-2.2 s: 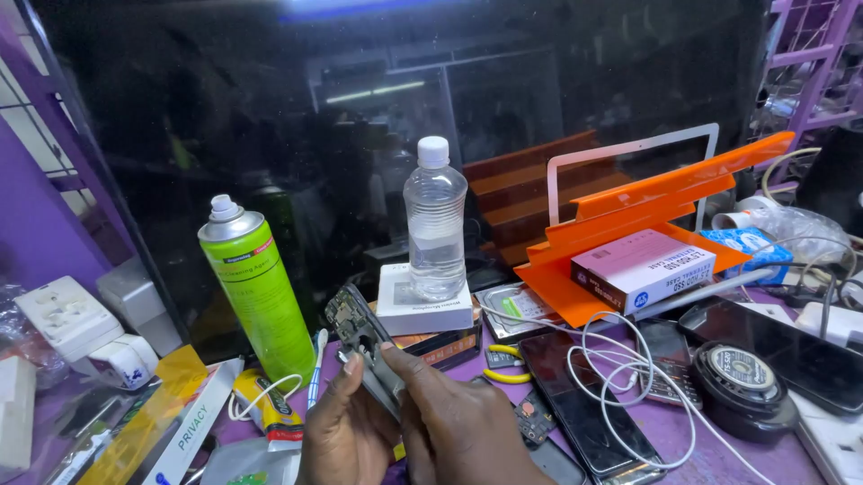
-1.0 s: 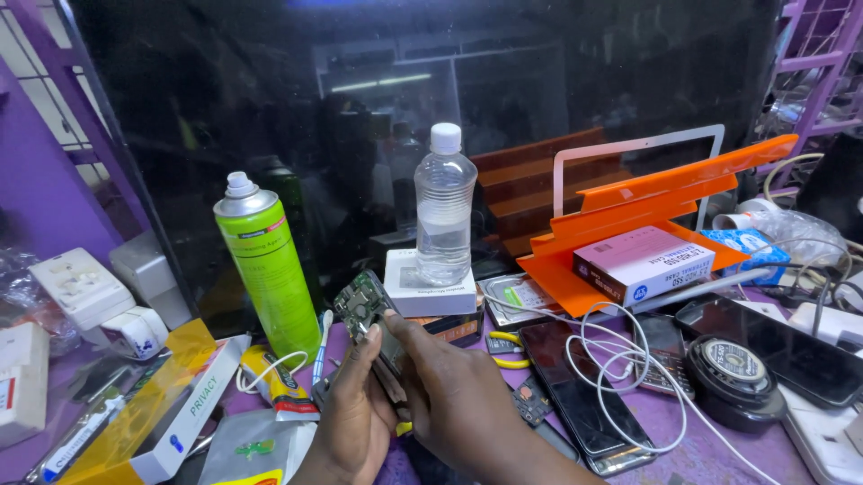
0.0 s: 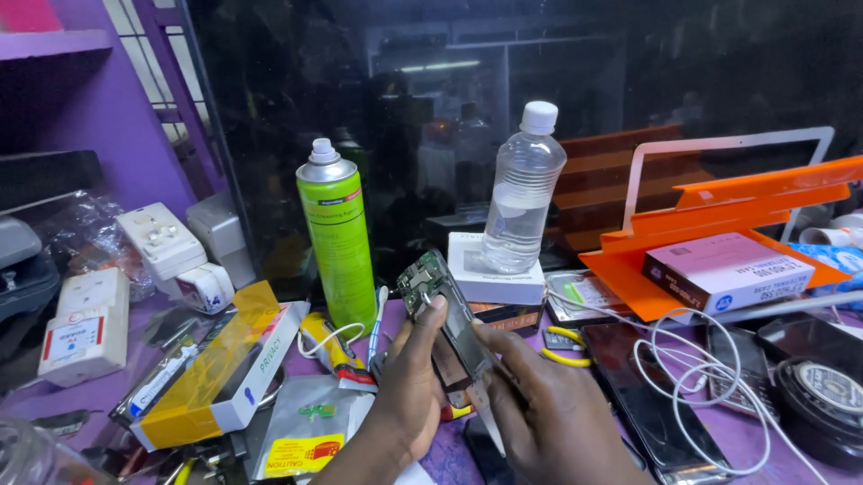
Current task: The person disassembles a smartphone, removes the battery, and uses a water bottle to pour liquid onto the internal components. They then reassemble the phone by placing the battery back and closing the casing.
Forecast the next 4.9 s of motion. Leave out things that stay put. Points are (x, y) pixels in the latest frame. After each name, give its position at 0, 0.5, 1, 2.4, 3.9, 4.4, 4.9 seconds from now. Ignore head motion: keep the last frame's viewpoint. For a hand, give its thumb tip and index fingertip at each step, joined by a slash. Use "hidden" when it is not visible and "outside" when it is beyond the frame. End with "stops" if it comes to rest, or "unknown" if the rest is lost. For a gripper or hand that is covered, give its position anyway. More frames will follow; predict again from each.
thin grey metal pry card: (485, 404) (485, 413) (484, 412) (451, 370) (457, 372) (459, 375) (467, 375)
left hand: (437, 300)/(460, 298) (452, 307)/(460, 299) (459, 313)/(462, 303) (444, 337)/(448, 313) (450, 340)/(458, 320) (454, 337)/(461, 310) (451, 343)/(458, 328)
right hand: (489, 381)/(476, 328) (487, 386)/(491, 312) (488, 391)/(487, 327) (474, 440)/(460, 333) (480, 432)/(470, 327) (481, 439)/(471, 329) (474, 435)/(472, 327)

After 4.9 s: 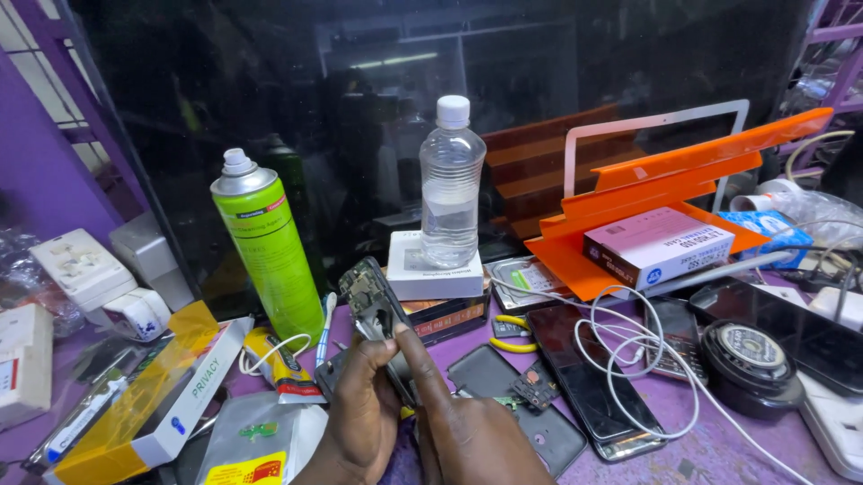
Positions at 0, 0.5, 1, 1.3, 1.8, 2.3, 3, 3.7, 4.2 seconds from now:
opened smartphone with exposed circuit board: (383, 326) (376, 325) (383, 325) (385, 330) (376, 330) (332, 324) (341, 315) (351, 315) (356, 312)
thin grey metal pry card: (403, 373) (391, 362) (393, 360) (388, 365) (380, 372) (330, 358) (367, 359) (381, 382) (372, 341)
left hand: (388, 342)/(395, 326) (372, 333)/(388, 313) (370, 310)/(394, 295) (375, 319)/(410, 311) (375, 327)/(387, 327) (332, 314)/(325, 324) (355, 299)/(338, 294) (359, 302)/(355, 286) (365, 317)/(361, 292)
right hand: (414, 432)/(405, 324) (416, 417)/(406, 314) (415, 416)/(402, 316) (421, 437)/(390, 325) (411, 420)/(398, 314) (371, 378)/(336, 303) (374, 338)/(394, 343) (375, 341)/(394, 367) (379, 335)/(399, 362)

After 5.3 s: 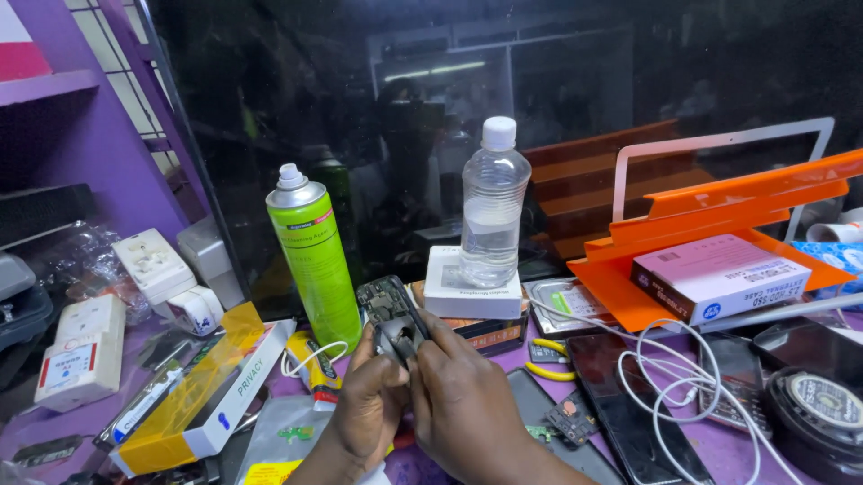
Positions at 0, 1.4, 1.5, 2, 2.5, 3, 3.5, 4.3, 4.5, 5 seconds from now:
opened smartphone with exposed circuit board: (398, 339) (409, 331) (405, 333) (373, 327) (396, 332) (392, 325) (405, 334) (416, 360) (413, 364) (413, 370)
thin grey metal pry card: hidden (414, 339) (396, 325) (470, 388) (439, 379) stops
clear plastic water bottle with white cap: (492, 207) (492, 207) (492, 207) (492, 207) (492, 207) (466, 214) (474, 251) (385, 250) (393, 258) (391, 265)
left hand: (404, 371)/(404, 318) (411, 342)/(407, 311) (408, 333)/(408, 311) (372, 314)/(367, 295) (384, 312)/(386, 298) (376, 325)/(381, 299) (390, 327)/(391, 299) (385, 344)/(399, 306) (383, 341)/(408, 302) (387, 336)/(403, 299)
right hand: (409, 367)/(414, 362) (425, 346)/(428, 348) (442, 325)/(434, 325) (505, 366)/(481, 350) (480, 269)/(504, 183) (495, 267)/(490, 213) (504, 275)/(485, 176) (336, 297)/(357, 242) (342, 302)/(363, 239) (337, 308)/(365, 239)

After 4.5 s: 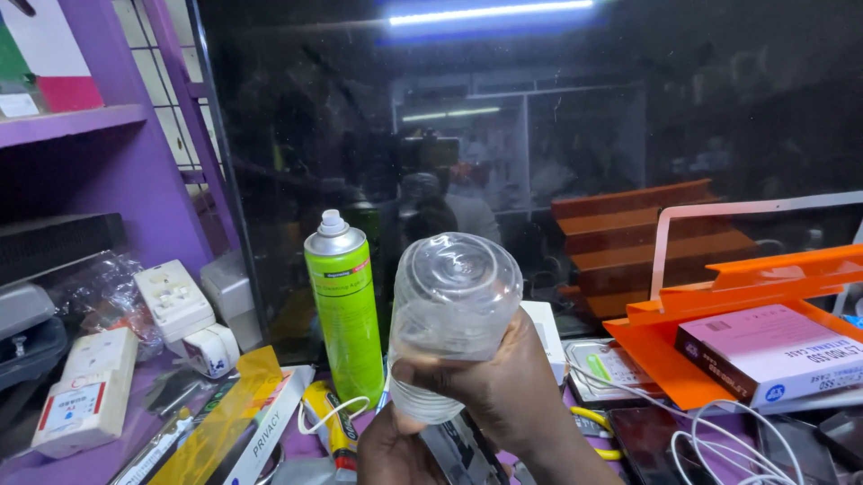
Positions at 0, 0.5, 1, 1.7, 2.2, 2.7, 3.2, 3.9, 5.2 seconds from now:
opened smartphone with exposed circuit board: (452, 436) (450, 444) (455, 450) (461, 450) (461, 447) (464, 447) (466, 455) (464, 457) (426, 411)
clear plastic water bottle with white cap: (448, 323) (445, 331) (443, 339) (457, 334) (463, 331) (468, 331) (473, 331) (479, 333) (499, 447)
left hand: (422, 410)/(445, 363) (426, 403)/(439, 359) (424, 402)/(462, 376) (434, 397)/(480, 392) (437, 391)/(481, 391) (442, 412)/(485, 401) (441, 414)/(473, 403) (436, 415)/(465, 394) (421, 385)/(421, 369)
right hand: (395, 373)/(414, 300) (390, 381)/(416, 299) (390, 392)/(419, 293) (402, 393)/(435, 287) (411, 390)/(447, 284) (414, 388)/(442, 288) (414, 394)/(455, 292) (418, 398)/(457, 288) (472, 407)/(399, 358)

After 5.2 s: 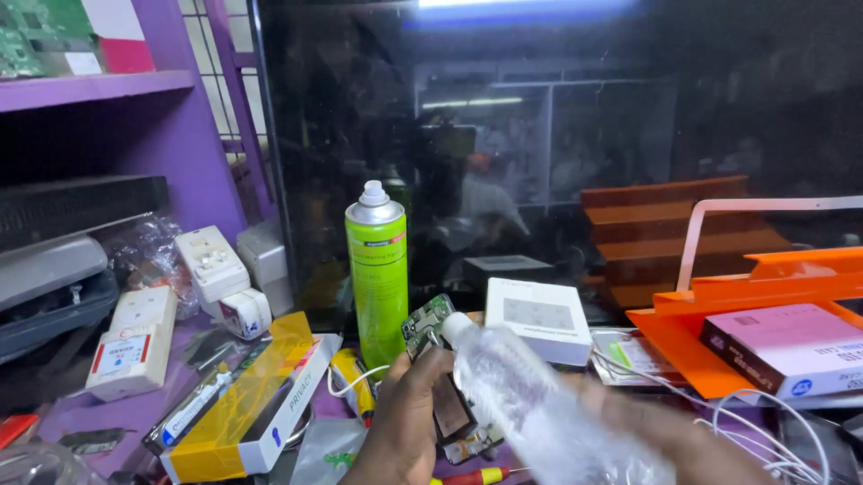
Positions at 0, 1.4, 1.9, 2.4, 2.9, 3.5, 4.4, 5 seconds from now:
opened smartphone with exposed circuit board: (452, 380) (477, 383) (493, 384) (472, 373) (447, 367) (455, 376) (478, 392) (477, 396)
thin grey metal pry card: hidden (625, 447) (524, 396) (500, 402) (475, 385) (478, 406) (512, 471) (512, 476)
clear plastic water bottle with white cap: (539, 404) (560, 252) stops
left hand: (449, 354)/(447, 341) (461, 366)/(478, 352) (483, 389)/(497, 347) (464, 373)/(461, 342) (446, 367)/(443, 345) (462, 394)/(460, 352) (518, 405)/(487, 361) (503, 393)/(482, 366)
right hand: (523, 359)/(437, 323) (617, 428)/(613, 400) (533, 414)/(533, 358) (533, 479)/(486, 352) (501, 410)/(472, 345) (490, 455)/(482, 360) (508, 420)/(521, 415) (502, 425)/(517, 418)

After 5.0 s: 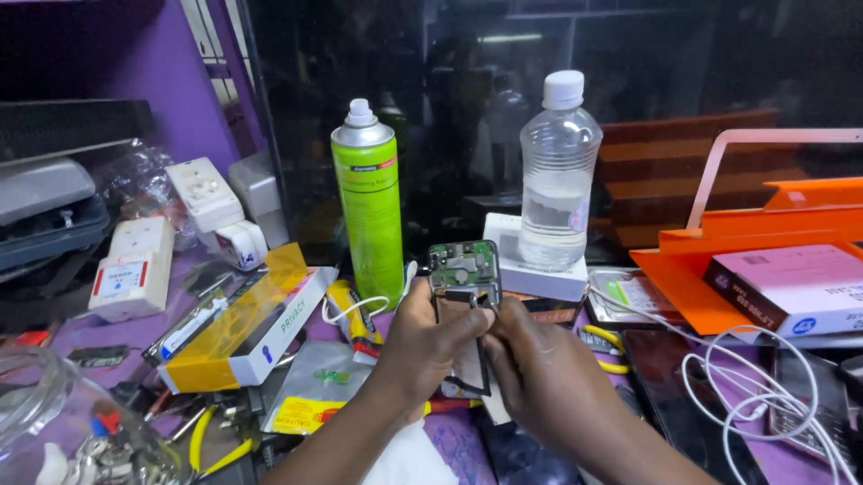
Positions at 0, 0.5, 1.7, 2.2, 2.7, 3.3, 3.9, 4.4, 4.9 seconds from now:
thin grey metal pry card: (495, 391) (494, 386) (475, 365) (475, 369) (474, 320) (472, 322) (466, 319) (470, 326) (468, 338)
left hand: (487, 312)/(470, 289) (485, 336)/(479, 304) (494, 334)/(493, 291) (498, 340)/(491, 297) (479, 339)/(496, 296) (472, 336)/(497, 284) (471, 333)/(488, 294) (476, 328)/(490, 294) (480, 317)/(488, 289)
right hand: (487, 345)/(503, 339) (489, 354)/(501, 343) (489, 349)/(501, 309) (495, 354)/(505, 321) (482, 348)/(487, 312) (474, 368)/(477, 311) (485, 366)/(484, 311) (488, 364)/(484, 308) (484, 359)/(478, 314)

